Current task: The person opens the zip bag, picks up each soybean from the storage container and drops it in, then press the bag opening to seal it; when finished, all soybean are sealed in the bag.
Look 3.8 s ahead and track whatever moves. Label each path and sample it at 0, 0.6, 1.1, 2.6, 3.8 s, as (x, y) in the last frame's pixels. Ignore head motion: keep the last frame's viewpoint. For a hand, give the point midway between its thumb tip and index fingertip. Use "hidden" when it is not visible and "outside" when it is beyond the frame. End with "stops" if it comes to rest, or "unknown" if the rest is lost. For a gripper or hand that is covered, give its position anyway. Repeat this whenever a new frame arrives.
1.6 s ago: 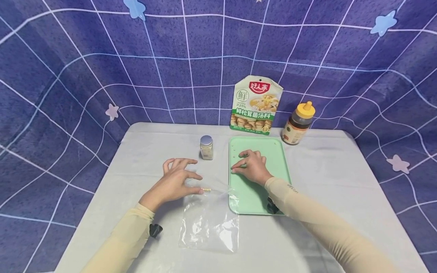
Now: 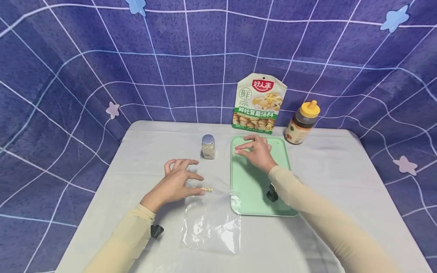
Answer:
soybean: (236, 155) (234, 157) (219, 161) hidden hidden
soybean: (235, 148) (235, 148) hidden (235, 148) (209, 180)
right hand: (231, 151) (230, 156) (215, 163) (231, 148) (205, 182)

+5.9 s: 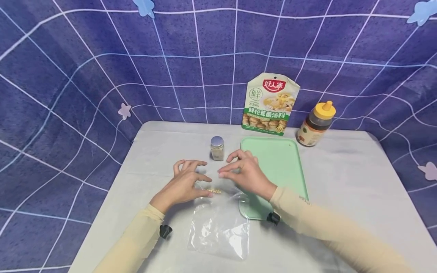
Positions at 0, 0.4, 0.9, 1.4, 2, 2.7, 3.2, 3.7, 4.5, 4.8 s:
soybean: (290, 144) (290, 144) (290, 144) (290, 144) (290, 144) (284, 145) (250, 156) (230, 176) stops
right hand: (216, 174) (224, 169) (281, 140) (285, 142) (283, 144) (280, 145) (246, 157) (230, 161) (224, 175) (224, 178)

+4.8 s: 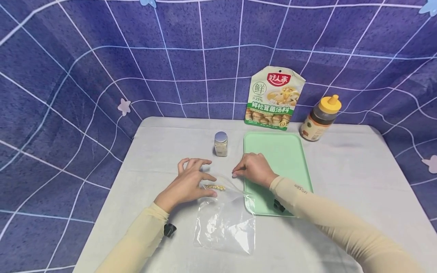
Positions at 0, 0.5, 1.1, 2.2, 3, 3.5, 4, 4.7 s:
left hand: (211, 187) (211, 188) (212, 188) (213, 186) (215, 185) (232, 185) (233, 188) (235, 188)
right hand: (228, 174) (230, 174) (230, 174) (242, 178) (240, 190) stops

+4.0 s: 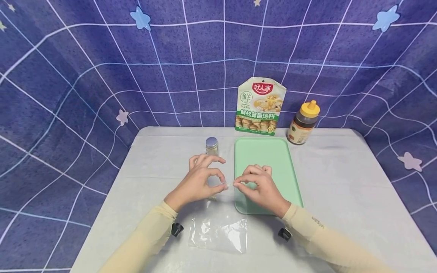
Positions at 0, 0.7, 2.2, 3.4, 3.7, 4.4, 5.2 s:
clear plastic zip bag: (218, 215) (219, 214) (226, 211) (234, 210) (235, 209) stops

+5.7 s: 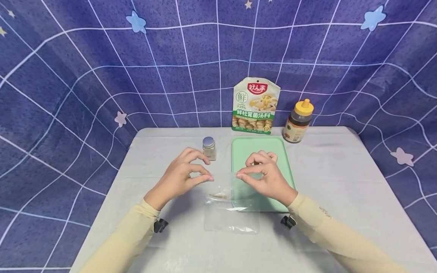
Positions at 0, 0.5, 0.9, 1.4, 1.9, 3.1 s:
clear plastic zip bag: (231, 201) (232, 201) (228, 201) (224, 183) (204, 179) (201, 204)
left hand: (206, 179) (201, 180) (212, 175) (213, 165) (176, 165) (181, 166)
right hand: (233, 177) (234, 177) (231, 177) (227, 163) (222, 164) (216, 168)

